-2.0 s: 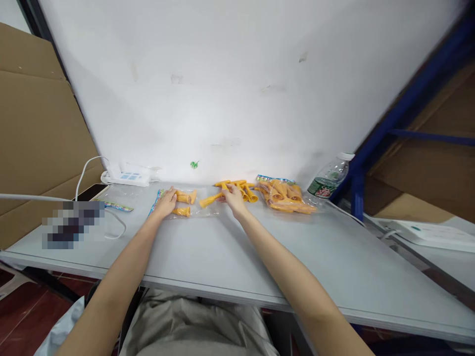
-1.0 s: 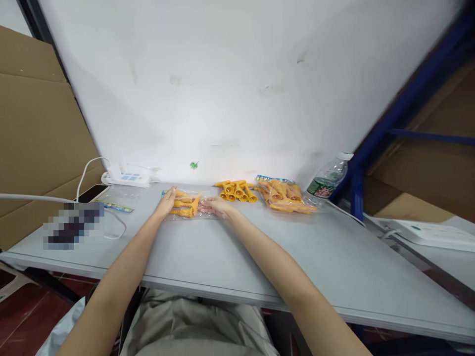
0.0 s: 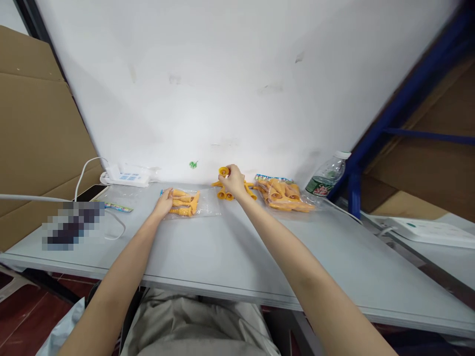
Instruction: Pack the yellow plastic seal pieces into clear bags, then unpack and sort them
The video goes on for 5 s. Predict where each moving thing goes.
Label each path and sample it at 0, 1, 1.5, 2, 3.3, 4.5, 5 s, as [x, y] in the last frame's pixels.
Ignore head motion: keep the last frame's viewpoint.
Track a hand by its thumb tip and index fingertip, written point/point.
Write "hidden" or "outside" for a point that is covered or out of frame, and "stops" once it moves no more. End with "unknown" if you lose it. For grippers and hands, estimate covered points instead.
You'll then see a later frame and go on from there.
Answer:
small bunch of yellow plastic seal pieces: [225, 174] [212, 207] [203, 206] [202, 205] [203, 205] [202, 207] [197, 207]
left hand: [172, 195]/[174, 188] [173, 195]/[175, 188] [176, 193]/[177, 187] [186, 196]/[180, 187] [184, 198]/[179, 189] [184, 196]/[180, 189] [174, 190]/[177, 188]
right hand: [222, 175]/[223, 170] [208, 208]/[207, 207] [201, 208]/[197, 208] [205, 200]/[204, 199] [222, 215]/[219, 217] [204, 208]/[210, 205] [200, 206]/[202, 201]

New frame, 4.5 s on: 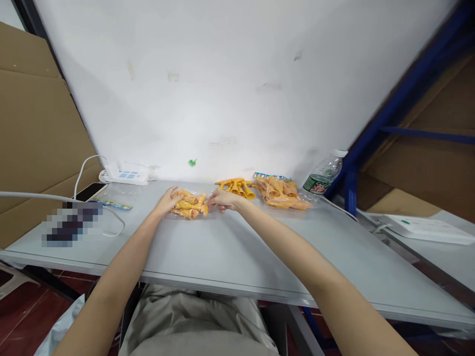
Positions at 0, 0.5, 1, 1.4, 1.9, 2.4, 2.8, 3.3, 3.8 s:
clear plastic bag with colorful header: [189, 205] [187, 204] [184, 202] [182, 204] [194, 220] [201, 222] [199, 221] [201, 224] [202, 225]
left hand: [183, 194]/[179, 186] [173, 187]/[176, 185] [174, 197]/[177, 188] [173, 196]/[177, 194] [182, 195]/[183, 194] [191, 194]/[188, 198] [190, 194]/[185, 193] [186, 199]/[187, 200] [183, 200]/[189, 203]
right hand: [203, 205]/[209, 203] [199, 203]/[201, 198] [213, 187]/[214, 194] [204, 203]/[209, 213] [219, 195]/[221, 197] [216, 194]/[217, 195] [215, 197]/[216, 197] [219, 201]/[221, 200] [211, 204]/[220, 203]

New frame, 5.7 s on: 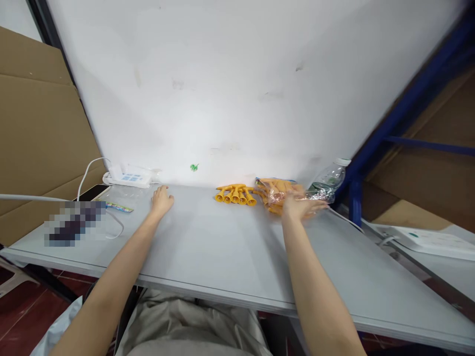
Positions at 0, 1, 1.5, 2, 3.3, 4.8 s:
clear plastic bag with colorful header: [121, 198] [121, 198] [121, 198] [121, 198] [128, 199] [174, 199]
yellow plastic seal piece: [221, 196] [221, 196] [221, 196] [221, 196] [222, 194] [215, 206]
left hand: [169, 197]/[168, 189] [101, 211]/[73, 200] [102, 208]/[81, 198] [104, 206]/[87, 197] [160, 199]/[153, 198] [183, 204]/[186, 199]
right hand: [288, 191]/[319, 195] [263, 190]/[270, 175] [265, 189]/[271, 174] [267, 189]/[270, 176] [215, 202]/[213, 197] [227, 208]/[223, 201]

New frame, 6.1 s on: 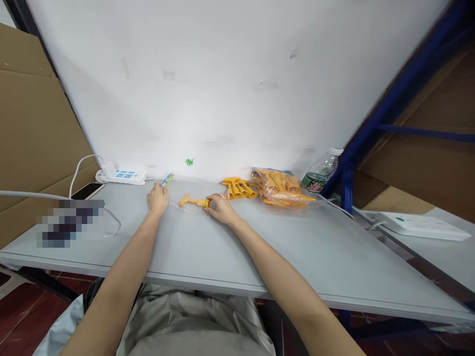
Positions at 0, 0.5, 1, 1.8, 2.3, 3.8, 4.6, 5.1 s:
clear plastic bag with colorful header: [184, 196] [189, 196] [187, 197] [186, 201] [182, 202] [178, 201] [192, 206] [190, 205]
yellow plastic seal piece: [194, 202] [192, 201] [181, 199] [175, 204] [177, 205] [171, 202] [189, 210] [189, 209]
yellow plastic seal piece: hidden hidden hidden hidden [231, 192] [201, 198] [195, 196] [191, 193]
right hand: [205, 209]/[205, 201] [200, 209]/[203, 201] [188, 205]/[188, 199] [223, 191]/[220, 191] [225, 194]/[232, 192] [206, 197]/[209, 196] [197, 201]/[202, 201] [195, 200]/[197, 198]

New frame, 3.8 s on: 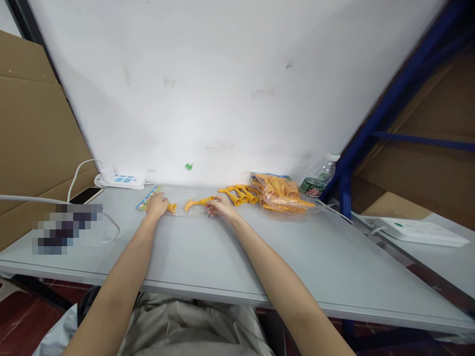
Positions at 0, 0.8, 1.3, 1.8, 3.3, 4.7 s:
clear plastic bag with colorful header: [177, 206] [191, 211] [189, 209] [186, 206] [179, 204] [179, 203]
yellow plastic seal piece: [170, 207] [188, 215] [188, 213] [181, 211] [176, 208] [172, 208]
yellow plastic seal piece: [200, 203] [194, 201] [190, 198] [185, 197] [179, 195] [174, 195]
yellow plastic seal piece: hidden hidden hidden [250, 197] [245, 196] [214, 203]
left hand: [164, 198]/[164, 193] [185, 203]/[187, 194] [185, 203]/[187, 197] [178, 200]/[178, 194] [172, 198]/[174, 194] [168, 200]/[167, 191]
right hand: [205, 202]/[208, 201] [196, 205]/[201, 206] [194, 205]/[196, 202] [213, 199]/[207, 199] [241, 196]/[247, 195] [223, 208]/[219, 208]

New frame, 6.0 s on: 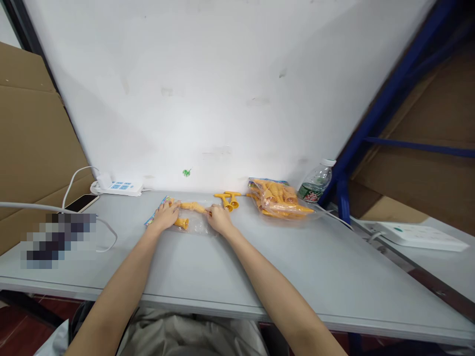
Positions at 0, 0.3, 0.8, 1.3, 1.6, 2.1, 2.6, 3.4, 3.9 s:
yellow plastic seal piece: [177, 205] [179, 206] [184, 211] [184, 211] [184, 211] [190, 210] stops
right hand: [207, 212]/[206, 217] [204, 215]/[203, 218] [204, 214]/[202, 216] [203, 215]/[198, 207] [207, 216]/[200, 204] [209, 213]/[205, 206] [226, 201]/[221, 197] [203, 218]/[198, 214] [207, 213]/[202, 209]

